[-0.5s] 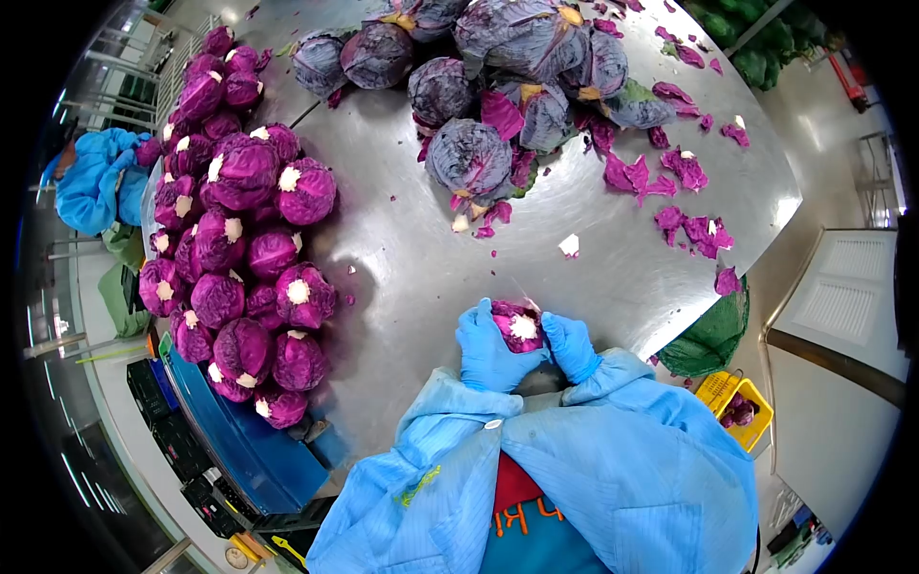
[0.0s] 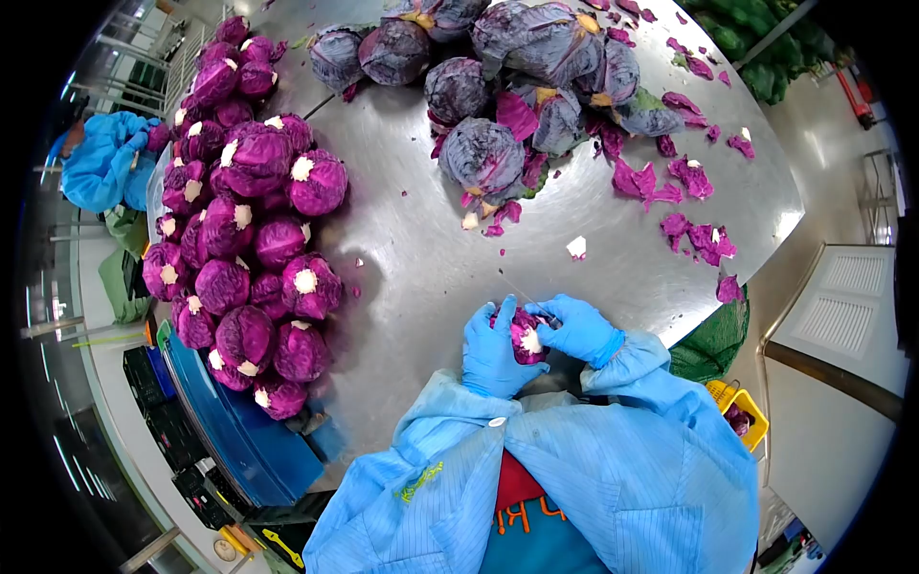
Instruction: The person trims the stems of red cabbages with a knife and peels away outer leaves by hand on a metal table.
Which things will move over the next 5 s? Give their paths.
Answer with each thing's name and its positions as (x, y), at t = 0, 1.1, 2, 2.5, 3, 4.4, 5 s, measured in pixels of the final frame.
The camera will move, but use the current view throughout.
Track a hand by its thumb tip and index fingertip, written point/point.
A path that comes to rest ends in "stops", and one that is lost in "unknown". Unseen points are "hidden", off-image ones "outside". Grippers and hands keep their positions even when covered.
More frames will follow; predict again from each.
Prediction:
small red cabbage: (523, 336) (475, 348) (486, 372) (491, 352) (494, 352) (474, 325) (494, 336)
small knife: (523, 297) hidden (591, 299) (539, 319) (544, 327) (525, 309) (510, 303)
small purple leaf piece: hidden hidden (585, 263) (585, 161) stops
left hand: (544, 366)/(508, 299) (479, 352)/(453, 313) (464, 389)/(496, 327) (486, 370)/(491, 310) (483, 356)/(501, 316) (470, 365)/(453, 293) (515, 365)/(486, 304)
right hand: (532, 335)/(530, 310) (537, 336)/(527, 294) (579, 270)/(574, 252) (516, 337)/(516, 314) (522, 332)/(521, 328) (520, 314)/(521, 298) (518, 325)/(507, 297)

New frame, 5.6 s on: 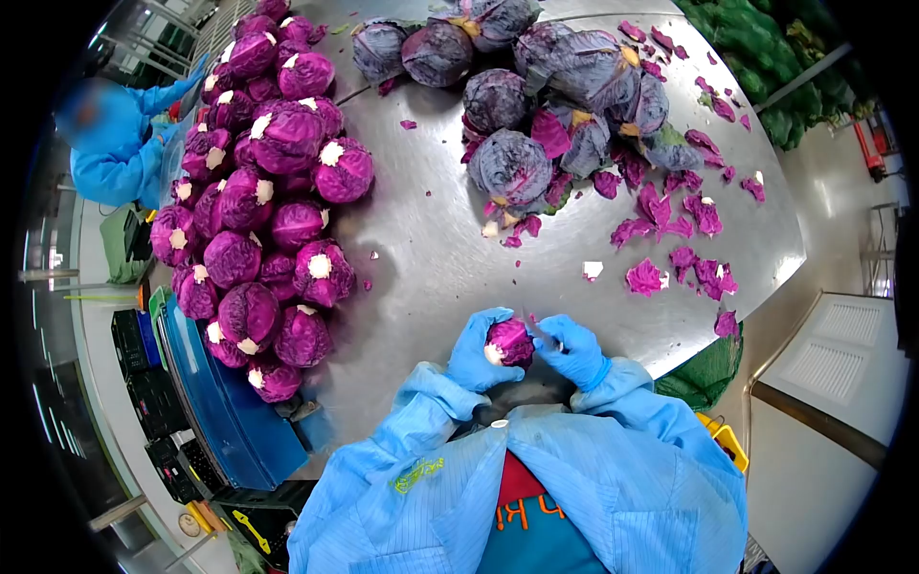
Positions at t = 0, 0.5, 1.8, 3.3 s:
small knife: (544, 336) (605, 289) (544, 328) hidden
right hand: (535, 346)/(534, 330) (572, 316)/(567, 311) (533, 345)/(540, 339) (551, 304)/(548, 283)

